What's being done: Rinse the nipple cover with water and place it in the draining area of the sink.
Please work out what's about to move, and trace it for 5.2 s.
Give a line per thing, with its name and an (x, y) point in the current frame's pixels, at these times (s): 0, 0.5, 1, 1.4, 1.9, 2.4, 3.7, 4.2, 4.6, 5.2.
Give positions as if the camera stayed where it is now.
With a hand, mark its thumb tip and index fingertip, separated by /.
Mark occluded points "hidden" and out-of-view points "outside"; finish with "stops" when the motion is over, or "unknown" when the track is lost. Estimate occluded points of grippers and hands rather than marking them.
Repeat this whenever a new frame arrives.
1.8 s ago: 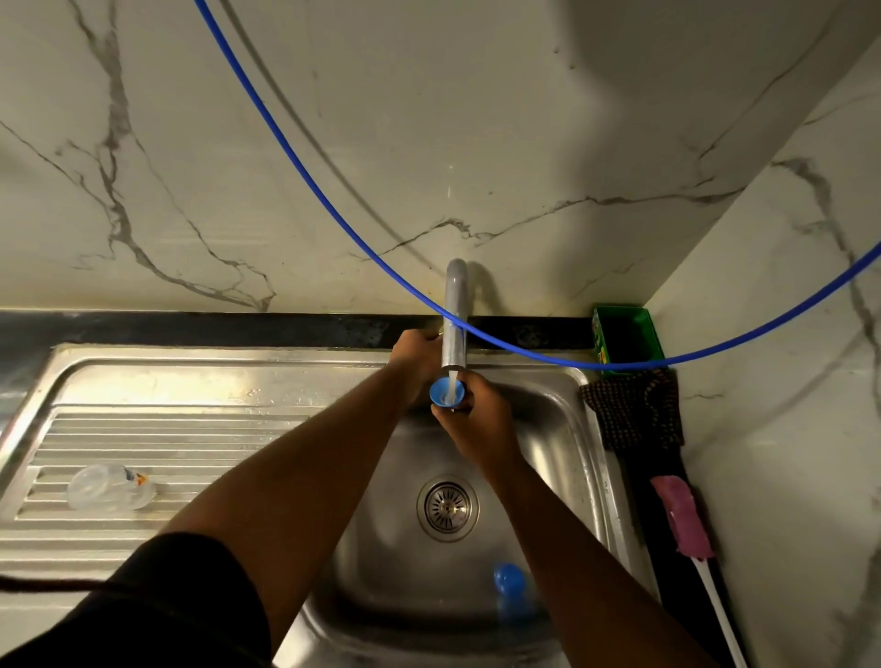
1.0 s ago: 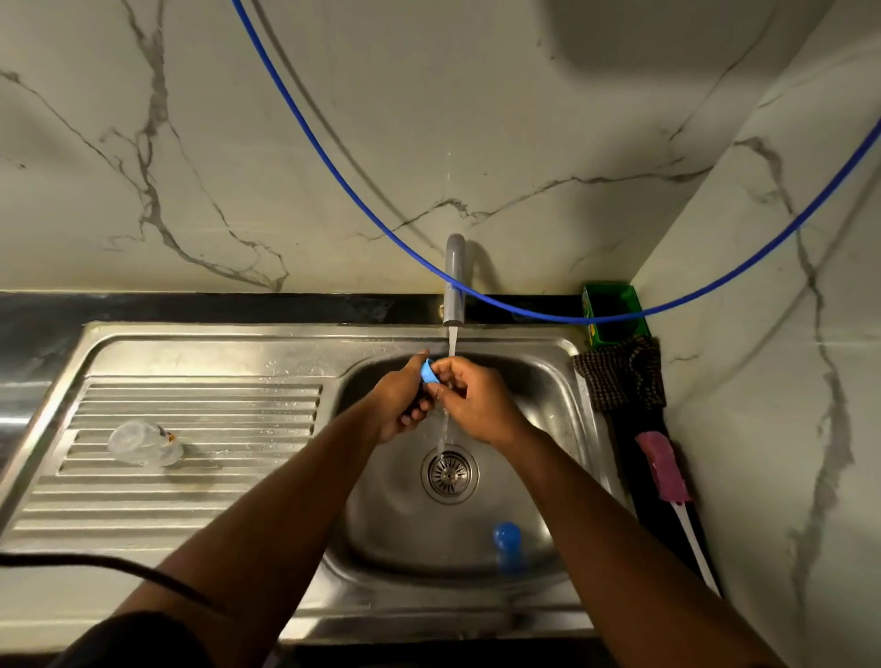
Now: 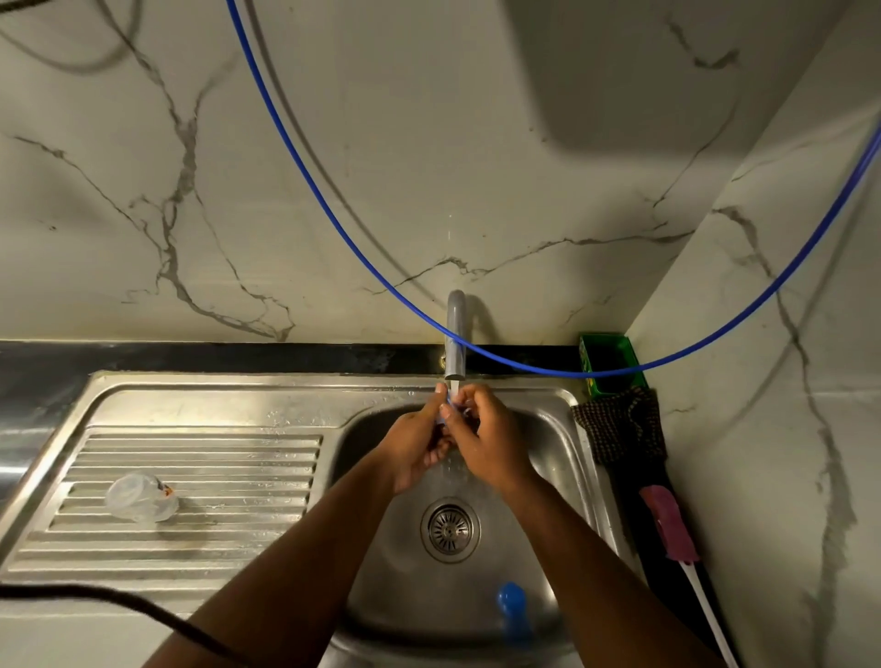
blue bottle ring with clear nipple: (449, 404) (444, 401) (446, 412) (452, 412) (452, 418) (442, 405) (441, 410) (432, 410) (437, 425) (444, 420)
left hand: (441, 384)/(469, 414) (437, 380)/(462, 414) (439, 396)/(454, 412) (446, 397)/(463, 414) (444, 421)/(455, 423) (435, 421)/(447, 417) (431, 411)/(445, 413) (420, 407)/(435, 413) (431, 425)/(442, 429) (435, 417)/(442, 418)
right hand: (444, 408)/(453, 404) (443, 405)/(446, 411) (450, 388)/(445, 399) (452, 386)/(450, 399) (463, 379)/(461, 398) (447, 411)/(448, 392) (453, 397)/(448, 402) (437, 410)/(452, 400) (422, 429)/(420, 415) (432, 427)/(441, 400)

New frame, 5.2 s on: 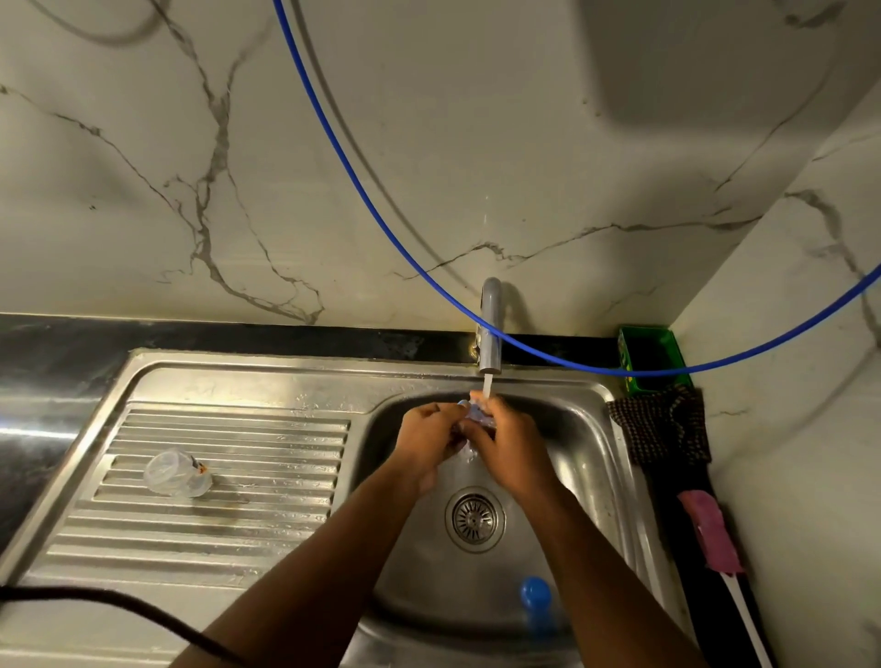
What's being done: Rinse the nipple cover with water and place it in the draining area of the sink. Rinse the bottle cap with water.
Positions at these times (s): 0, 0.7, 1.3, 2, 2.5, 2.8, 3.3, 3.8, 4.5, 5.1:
blue bottle ring with clear nipple: (475, 413) (479, 407) (500, 430) (505, 519) (492, 573) (469, 532) (333, 529) (242, 511) (253, 511) (253, 511)
translucent blue bottle cap: (535, 592) (535, 592) (535, 592) (535, 592) (535, 592) (535, 592) (535, 592) (534, 595) (532, 598) (485, 586)
left hand: (466, 409)/(473, 411) (463, 362)/(457, 350) (469, 401)/(470, 378) (365, 634)/(369, 568) (351, 634)/(363, 558) (368, 597)/(366, 538) (293, 608)/(243, 544) (262, 604)/(221, 537) (378, 612)/(384, 585) (403, 597)/(401, 573)
right hand: (462, 419)/(472, 392) (462, 415)/(485, 384) (478, 446)/(503, 408) (492, 531)/(503, 505) (479, 593)/(488, 556) (461, 546)/(470, 522) (323, 554)/(322, 517) (237, 526)/(248, 498) (515, 605)/(536, 576) (483, 591)/(484, 582)

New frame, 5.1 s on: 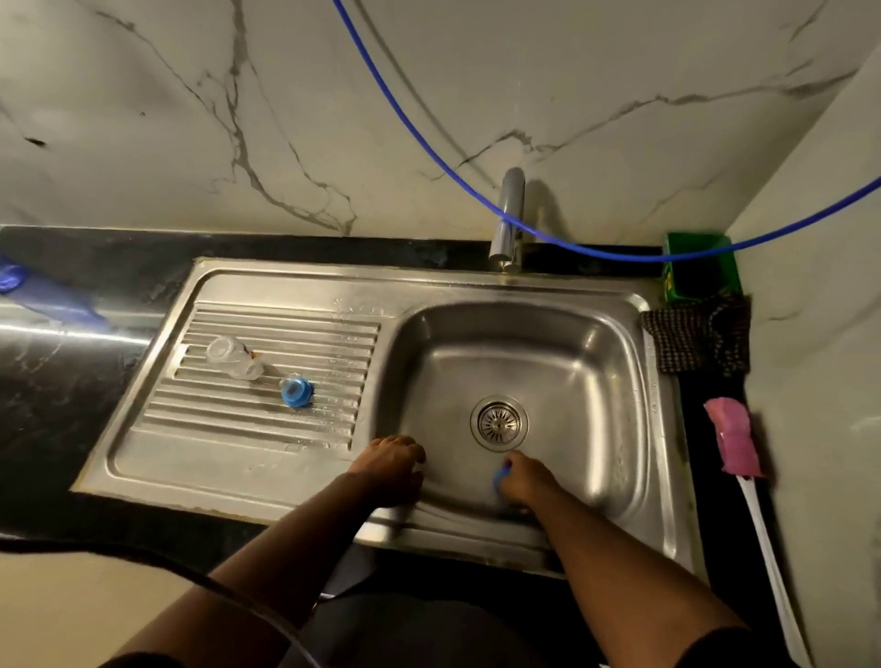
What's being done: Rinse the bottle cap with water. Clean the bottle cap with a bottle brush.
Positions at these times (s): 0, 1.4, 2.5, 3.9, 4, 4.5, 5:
translucent blue bottle cap: (502, 475) (491, 314) (509, 391) (450, 387) (461, 385) (458, 390) (454, 371)
pink sponge bottle brush with white handle: (746, 479) (746, 479) (746, 479) (516, 398) (523, 393) (505, 395) (505, 383)
small metal tap handle: (504, 260) (489, 248) hidden hidden hidden hidden hidden
left hand: (423, 470)/(424, 453) (500, 255)/(497, 255) (529, 386)/(507, 381) (449, 360)/(451, 385) (455, 358)/(460, 383) (452, 356)/(455, 382) (446, 338)/(451, 365)
right hand: (500, 477)/(502, 472) (478, 329)/(497, 302) (562, 362)/(560, 361) (491, 397)/(488, 377) (496, 388)/(499, 373) (484, 392)/(493, 390) (502, 380)/(499, 379)

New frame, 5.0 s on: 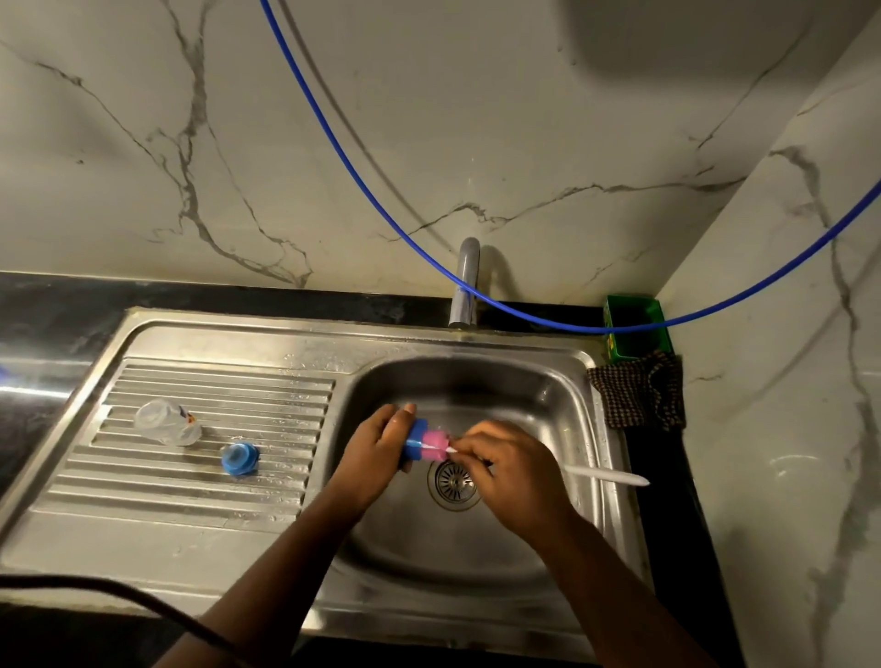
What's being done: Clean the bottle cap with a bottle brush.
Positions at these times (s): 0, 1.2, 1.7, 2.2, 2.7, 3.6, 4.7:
translucent blue bottle cap: (413, 439) (435, 445) (445, 430) (442, 441) (438, 442) (437, 449) (449, 453)
pink sponge bottle brush with white handle: (465, 452) (496, 454) (503, 437) (495, 441) (495, 449) (505, 463) (493, 447)
left hand: (404, 404)/(410, 433) (438, 464)/(441, 419) (443, 422)/(452, 428) (438, 417)/(433, 449) (443, 422)/(443, 435) (450, 425)/(448, 445) (447, 410)/(451, 445)
right hand: (462, 448)/(459, 446) (490, 449)/(490, 447) (501, 440)/(499, 437) (487, 442)/(487, 441) (494, 442)/(493, 442) (498, 465)/(493, 462) (493, 445)/(490, 440)

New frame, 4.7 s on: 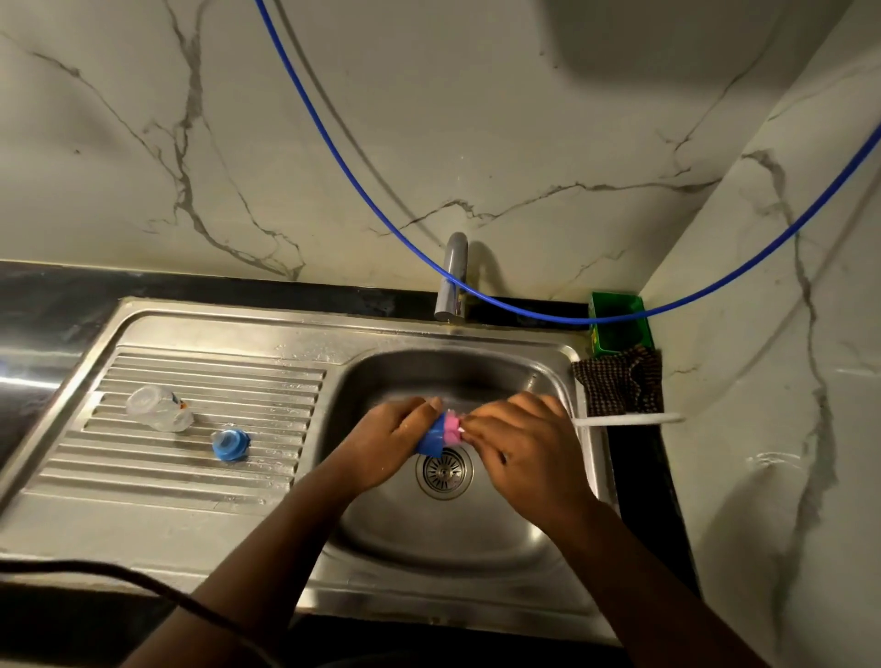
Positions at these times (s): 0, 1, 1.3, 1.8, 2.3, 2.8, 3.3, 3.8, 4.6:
translucent blue bottle cap: (432, 437) (407, 439) (414, 430) (400, 424) (427, 435) (436, 444) (421, 427) (425, 421) (414, 445)
pink sponge bottle brush with white handle: (472, 428) (469, 435) (474, 444) (471, 429) (466, 428) (470, 431) (467, 435) (472, 431) (456, 442)
left hand: (431, 395)/(435, 430) (419, 414)/(414, 435) (437, 426)/(435, 418) (390, 415)/(397, 406) (415, 429)/(428, 440) (421, 438)/(432, 449) (407, 422)/(424, 434) (412, 417)/(424, 429) (399, 427)/(419, 430)
right hand: (474, 429)/(471, 424) (456, 444)/(461, 441) (458, 448)/(463, 430) (471, 407)/(467, 406) (444, 421)/(451, 372) (459, 413)/(456, 379) (446, 420)/(451, 385) (450, 416)/(459, 381) (429, 428)/(437, 396)

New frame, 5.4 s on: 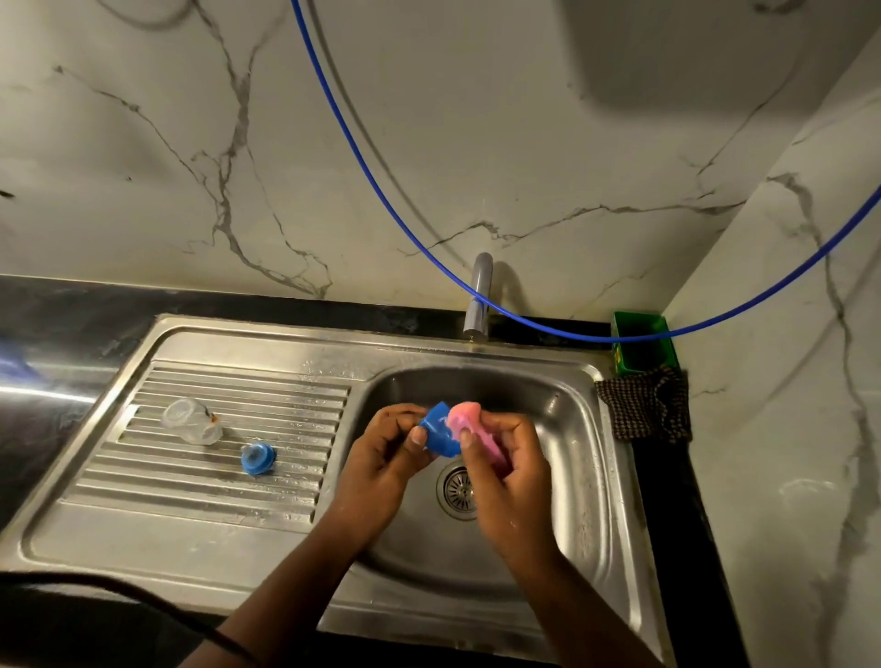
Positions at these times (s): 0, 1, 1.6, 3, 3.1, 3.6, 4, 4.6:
translucent blue bottle cap: (439, 430) (443, 458) (457, 438) (450, 429) (442, 426) (454, 461) (462, 451) (430, 426)
pink sponge bottle brush with white handle: (487, 445) (484, 452) (505, 442) (497, 436) (475, 441) (494, 451) (503, 438) (478, 440)
left hand: (425, 426)/(436, 428) (440, 451)/(445, 459) (448, 444)/(458, 451) (443, 440)/(445, 445) (443, 440)/(446, 442) (454, 456)/(457, 459) (451, 453)/(457, 458) (441, 418)/(444, 432)
right hand: (467, 433)/(476, 424) (459, 445)/(458, 418) (483, 438)/(492, 402) (484, 433)/(479, 395) (483, 443)/(478, 406) (483, 442)/(481, 403) (492, 434)/(489, 397) (468, 441)/(469, 400)

